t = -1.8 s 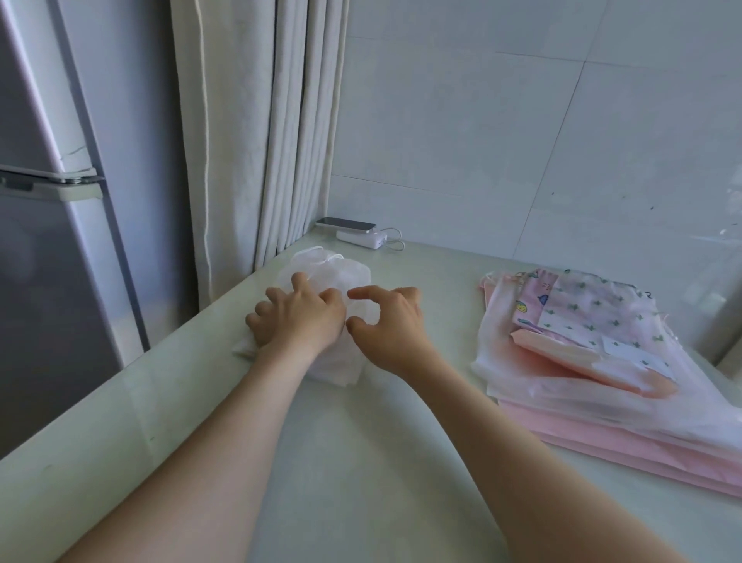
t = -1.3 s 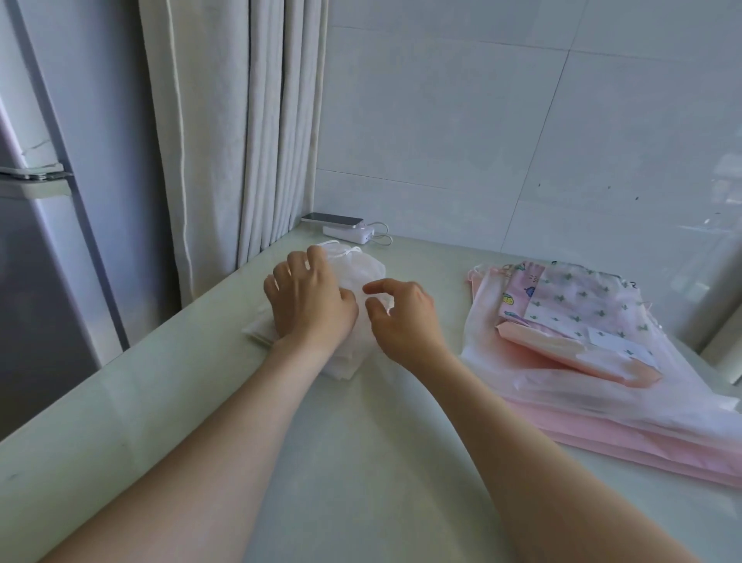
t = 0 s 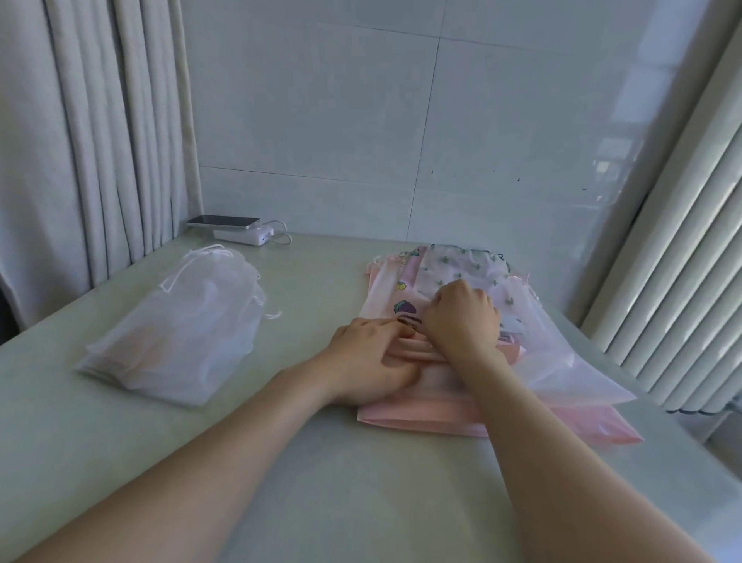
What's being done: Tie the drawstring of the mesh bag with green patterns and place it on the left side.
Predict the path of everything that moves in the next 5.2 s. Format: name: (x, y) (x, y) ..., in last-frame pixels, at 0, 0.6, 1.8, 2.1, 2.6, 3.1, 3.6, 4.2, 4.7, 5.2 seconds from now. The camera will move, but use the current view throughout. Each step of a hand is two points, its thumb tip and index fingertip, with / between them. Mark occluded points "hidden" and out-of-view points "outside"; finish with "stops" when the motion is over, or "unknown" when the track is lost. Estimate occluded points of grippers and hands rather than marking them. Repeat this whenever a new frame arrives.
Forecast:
mesh drawstring bag with green cactus pattern: (466, 283) (390, 241) (348, 279) (340, 299) (336, 319) (349, 297) (338, 290) (336, 294) (342, 299) (337, 303)
left hand: (417, 367)/(417, 336) (346, 284)/(352, 296) (304, 242)/(323, 286) (323, 296)/(286, 326) (318, 303)/(306, 299) (320, 278)/(337, 272) (327, 249)/(331, 282) (243, 262)/(268, 263) (276, 261)/(288, 279) (241, 260)/(224, 273)
right hand: (440, 311)/(440, 310) (410, 257)/(395, 237) (409, 262)/(409, 291) (406, 300)/(403, 306) (404, 332)/(413, 320) (400, 328)/(402, 313) (377, 270)/(373, 274) (423, 261)/(393, 277) (454, 262)/(424, 274) (422, 283)/(429, 298)

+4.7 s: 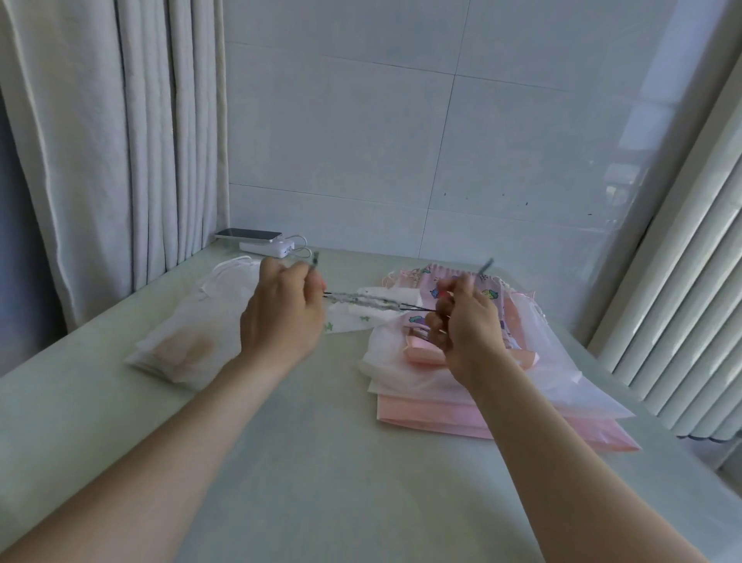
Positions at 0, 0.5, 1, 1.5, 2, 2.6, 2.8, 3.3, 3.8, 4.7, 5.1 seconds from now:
mesh drawstring bag with green cactus pattern: (365, 309) (360, 312) (359, 319) (353, 326) (348, 325) (357, 326) (353, 331) (347, 329) (359, 340) (352, 356) (344, 359)
left hand: (308, 273)/(316, 290) (276, 271)/(260, 283) (287, 302)/(276, 303) (280, 307)/(281, 293) (316, 308)/(295, 331) (351, 345)/(305, 343) (352, 351)/(303, 350) (311, 338)/(306, 350) (339, 300)/(348, 310) (374, 316)/(377, 340) (369, 312)/(371, 334)
right hand: (466, 279)/(439, 289) (437, 298)/(443, 312) (447, 306)/(440, 308) (377, 330)/(367, 361) (369, 318)/(369, 328) (402, 319)/(388, 332) (394, 286)/(384, 310) (373, 318)/(363, 338) (403, 324)/(395, 321) (388, 305)/(376, 323) (360, 323)/(358, 308)

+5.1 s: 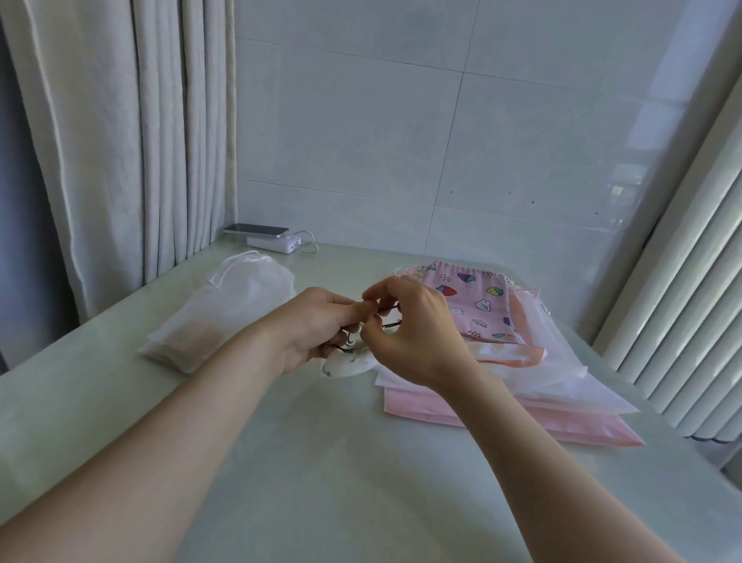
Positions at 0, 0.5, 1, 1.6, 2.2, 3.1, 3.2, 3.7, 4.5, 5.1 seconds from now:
mesh drawstring bag with green cactus pattern: (352, 352) (359, 347) (357, 326) (365, 320) (356, 317) (367, 316) (367, 314) (366, 309) (372, 317) (367, 331)
left hand: (377, 306)/(379, 328) (360, 332)/(352, 315) (329, 304)/(358, 301) (356, 284)/(369, 312) (331, 251)/(316, 285) (352, 311)/(353, 338) (347, 312)/(353, 335) (355, 309)/(355, 325) (349, 286)/(352, 307) (355, 268)/(345, 286)
right hand: (369, 316)/(366, 301) (390, 333)/(378, 331) (376, 306)/(362, 321) (390, 298)/(375, 308) (388, 295)/(373, 307) (420, 301)/(414, 306) (427, 309)/(419, 309) (397, 303)/(389, 312) (384, 294)/(431, 316) (394, 301)/(396, 308)

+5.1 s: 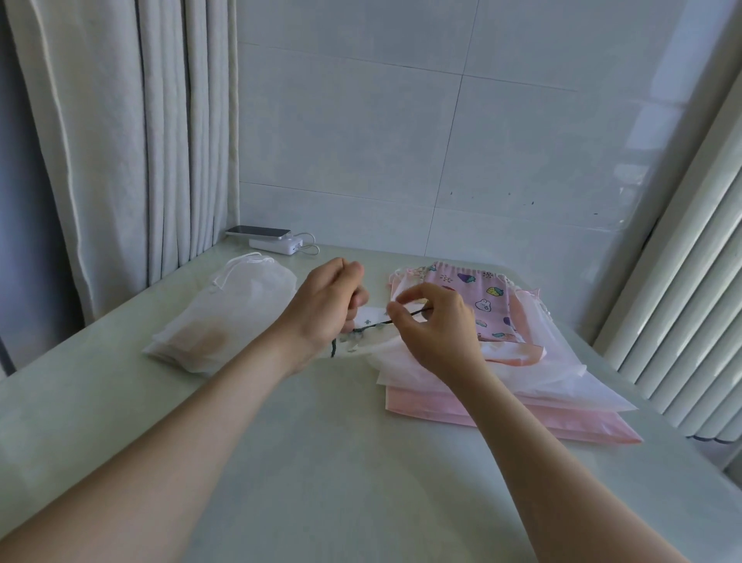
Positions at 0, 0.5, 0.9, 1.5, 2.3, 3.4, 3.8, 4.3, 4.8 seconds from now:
mesh drawstring bag with green cactus pattern: (369, 331) (366, 344) (368, 346) (372, 340) (399, 321) (355, 338) (361, 329) (375, 328) (366, 319)
left hand: (356, 269)/(347, 287) (362, 287)/(362, 304) (366, 287)/(368, 309) (377, 316)/(379, 322) (392, 350)/(391, 362) (363, 330)/(359, 332) (357, 308)/(358, 304) (383, 308)/(376, 297) (342, 262)/(357, 281)
right hand: (395, 301)/(397, 308) (379, 297)/(375, 313) (376, 300)/(379, 318) (390, 305)/(387, 315) (432, 275)/(427, 257) (393, 315)/(374, 312) (379, 311)/(374, 314) (384, 302)/(381, 309) (400, 290)/(395, 298)

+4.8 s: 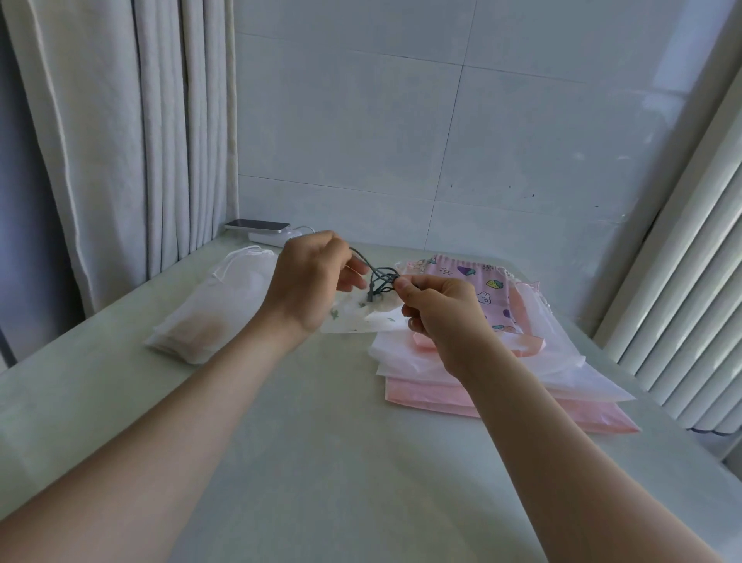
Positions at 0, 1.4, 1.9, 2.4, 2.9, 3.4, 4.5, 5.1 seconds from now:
mesh drawstring bag with green cactus pattern: (365, 310) (378, 312) (381, 308) (386, 309) (384, 304) (363, 286) (271, 293) (201, 328)
left hand: (341, 253)/(356, 272) (371, 297)/(362, 295) (362, 304)/(344, 298) (364, 293)/(354, 297) (359, 309)/(346, 313) (350, 312)/(340, 288) (225, 252)/(210, 225) (257, 285)/(242, 285)
right hand: (400, 282)/(395, 290) (411, 282)/(410, 298) (422, 279)/(423, 292) (411, 282)/(414, 295) (423, 279)/(424, 293) (443, 235)/(438, 258) (290, 308)/(311, 265) (302, 334)/(284, 301)

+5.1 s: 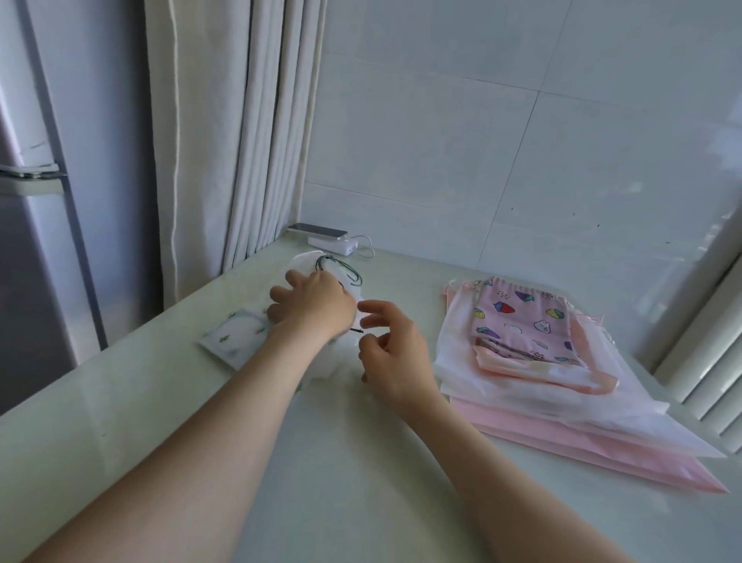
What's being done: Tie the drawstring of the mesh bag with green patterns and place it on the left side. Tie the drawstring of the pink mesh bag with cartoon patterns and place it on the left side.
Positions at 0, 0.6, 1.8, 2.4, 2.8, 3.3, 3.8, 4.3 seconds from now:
pink drawstring bag with cartoon pattern: (524, 322) (524, 322) (524, 322) (514, 308) (515, 288) (484, 321) (446, 301) (422, 301)
left hand: (331, 291)/(315, 289) (352, 303)/(330, 254) (460, 385)/(466, 376) (459, 386)/(455, 377) (439, 338)/(425, 300) (431, 334)/(423, 335) (450, 279)/(444, 280) (396, 256)/(411, 267)
right hand: (373, 343)/(358, 309) (426, 320)/(410, 299) (484, 357)/(489, 356) (525, 319)/(521, 314) (563, 287)/(555, 285) (577, 297)/(571, 287) (448, 313)/(476, 250) (464, 322)/(453, 315)

